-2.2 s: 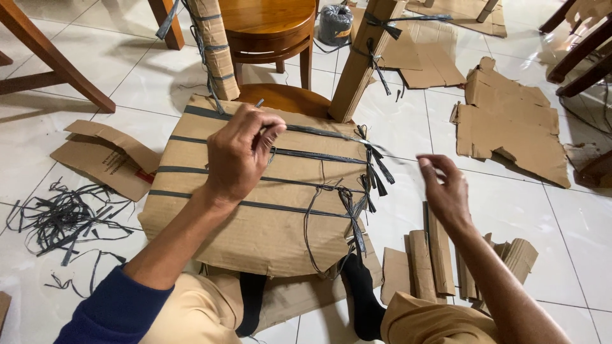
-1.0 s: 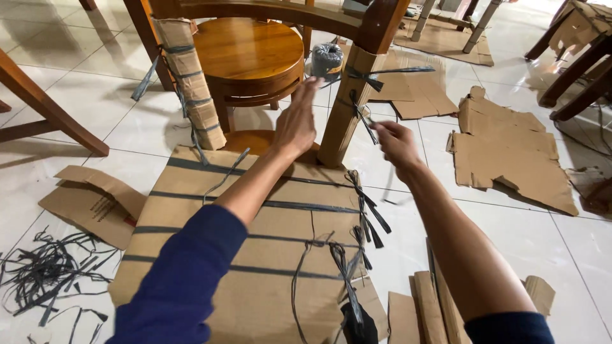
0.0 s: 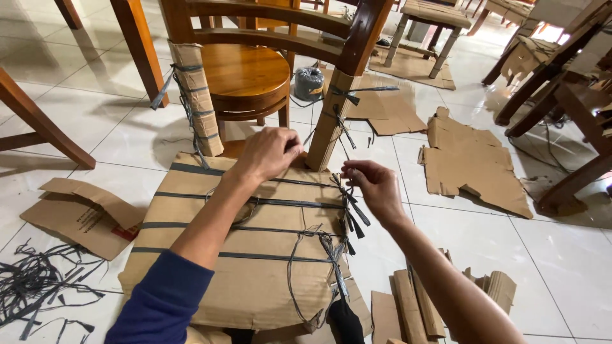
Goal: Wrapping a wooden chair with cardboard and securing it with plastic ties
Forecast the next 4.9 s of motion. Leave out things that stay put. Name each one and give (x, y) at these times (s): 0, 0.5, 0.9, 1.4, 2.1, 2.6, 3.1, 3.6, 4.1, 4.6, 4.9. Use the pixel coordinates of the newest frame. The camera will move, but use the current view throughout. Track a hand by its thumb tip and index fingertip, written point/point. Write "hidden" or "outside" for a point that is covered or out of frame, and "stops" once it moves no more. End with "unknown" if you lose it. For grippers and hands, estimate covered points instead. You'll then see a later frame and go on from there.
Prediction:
black plastic tie strip: (330, 143) (326, 154) (325, 161) (326, 156) (274, 174) (314, 130) (317, 114) (314, 120) (316, 124) (328, 144) (327, 138)
left hand: (297, 146)/(297, 152) (311, 172)/(304, 175) (330, 184)/(326, 184) (311, 174)/(310, 173) (293, 163)/(309, 160) (289, 120)/(286, 124) (314, 95)/(312, 99) (311, 99)/(304, 101) (298, 112)/(302, 111) (307, 145)/(305, 153) (311, 139)/(307, 148)
right hand: (353, 174)/(345, 162) (331, 141)/(327, 137) (320, 141)/(322, 140) (339, 131)/(340, 134) (279, 165)/(275, 159) (374, 132)/(370, 133) (319, 97)/(313, 110) (313, 108)/(310, 109) (320, 97)/(319, 100) (358, 138)/(352, 140) (359, 141)/(355, 144)

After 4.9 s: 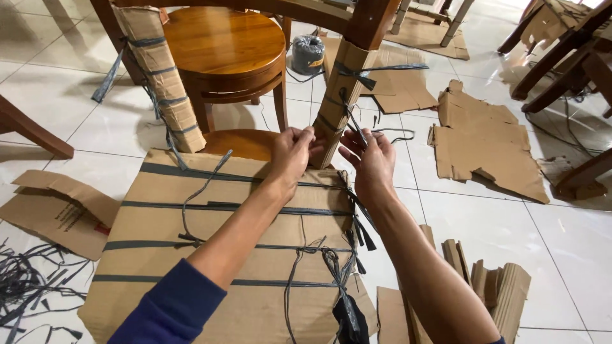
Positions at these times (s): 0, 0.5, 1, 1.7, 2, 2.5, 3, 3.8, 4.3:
left hand: (312, 130)/(307, 141) (308, 129)/(304, 136) (313, 130)/(309, 138) (288, 92)/(293, 100) (276, 77)/(280, 82) (243, 84)/(247, 91) (323, 126)/(327, 111) (300, 136)/(295, 140) (320, 148)/(318, 139)
right hand: (370, 130)/(365, 133) (370, 131)/(365, 135) (367, 137)/(364, 140) (372, 129)/(370, 131) (371, 125)/(364, 122) (383, 146)/(371, 162) (351, 153)/(340, 144) (344, 162)/(336, 160) (351, 132)/(340, 134)

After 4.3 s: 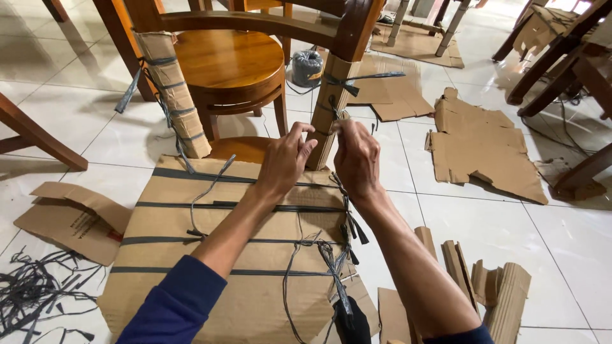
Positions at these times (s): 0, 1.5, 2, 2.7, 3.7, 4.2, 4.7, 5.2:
left hand: (314, 142)/(313, 133) (314, 148)/(310, 136) (325, 126)/(324, 125) (325, 134)/(324, 143) (302, 111)/(303, 114) (325, 134)/(327, 130) (330, 135)/(328, 138) (289, 115)/(293, 118)
right hand: (342, 125)/(333, 127) (325, 132)/(323, 130) (320, 145)/(316, 146) (329, 145)/(323, 145) (374, 121)/(356, 140) (333, 129)/(328, 125) (329, 137)/(329, 134) (337, 137)/(328, 136)

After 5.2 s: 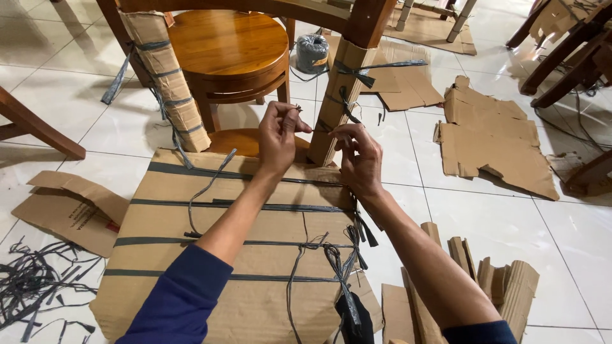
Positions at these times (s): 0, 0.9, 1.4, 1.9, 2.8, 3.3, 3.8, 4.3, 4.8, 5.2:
black plastic tie strip: (192, 199) (192, 199) (192, 199) (192, 199) (192, 199) (183, 207) (208, 237) (320, 286) (334, 271) (337, 269)
left hand: (291, 109)/(296, 112) (326, 127)/(330, 121) (332, 135)/(331, 129) (334, 127)/(331, 131) (251, 139)/(250, 139) (188, 207)/(174, 205) (215, 221)/(213, 221) (330, 288)/(323, 287) (318, 277)/(310, 279) (311, 277)/(302, 279)
right hand: (343, 133)/(333, 132) (337, 134)/(334, 130) (345, 130)/(340, 127) (338, 130)/(337, 132) (417, 200)/(428, 175) (322, 304)/(319, 289) (320, 303)/(314, 285) (336, 279)/(319, 256) (355, 263)/(335, 266) (361, 256)/(342, 260)

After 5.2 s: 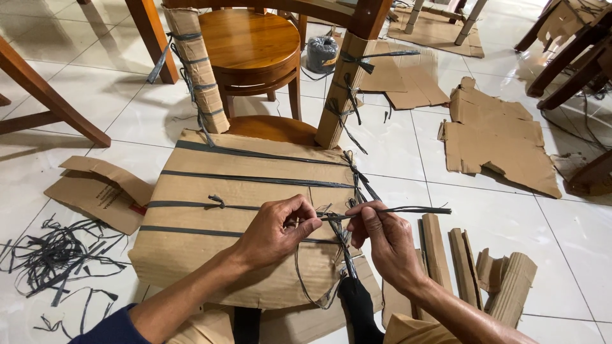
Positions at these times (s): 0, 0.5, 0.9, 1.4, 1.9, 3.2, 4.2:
black plastic tie strip: (344, 216) (344, 215) (344, 215) (343, 215) (341, 210) (419, 194) (325, 123)
left hand: (321, 225)/(313, 229) (320, 226)/(311, 229) (319, 225)/(309, 230) (315, 225)/(302, 237) (303, 211)/(284, 226) (256, 205)/(253, 214) (313, 107)/(316, 106)
right hand: (365, 212)/(349, 217) (367, 210)/(350, 216) (370, 209)/(353, 216) (370, 209)/(353, 215) (372, 207)/(354, 213) (489, 171)/(487, 176) (343, 124)/(341, 126)

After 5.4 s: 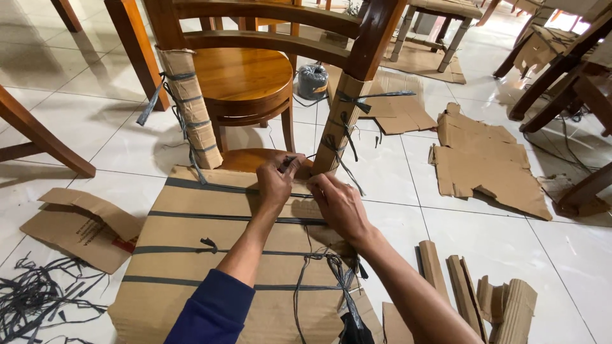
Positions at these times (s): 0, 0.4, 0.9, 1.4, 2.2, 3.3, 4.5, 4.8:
black plastic tie strip: (308, 164) (313, 165) (322, 168) stops
left hand: (302, 158)/(302, 157) (319, 171)/(315, 176) (328, 171)/(321, 179) (329, 172)/(322, 179) (328, 173)/(321, 182) (329, 172)/(321, 182) (332, 171)/(321, 183) (334, 172)/(322, 184)
right hand: (309, 186)/(308, 183) (332, 172)/(331, 171) (330, 177)/(329, 172) stops

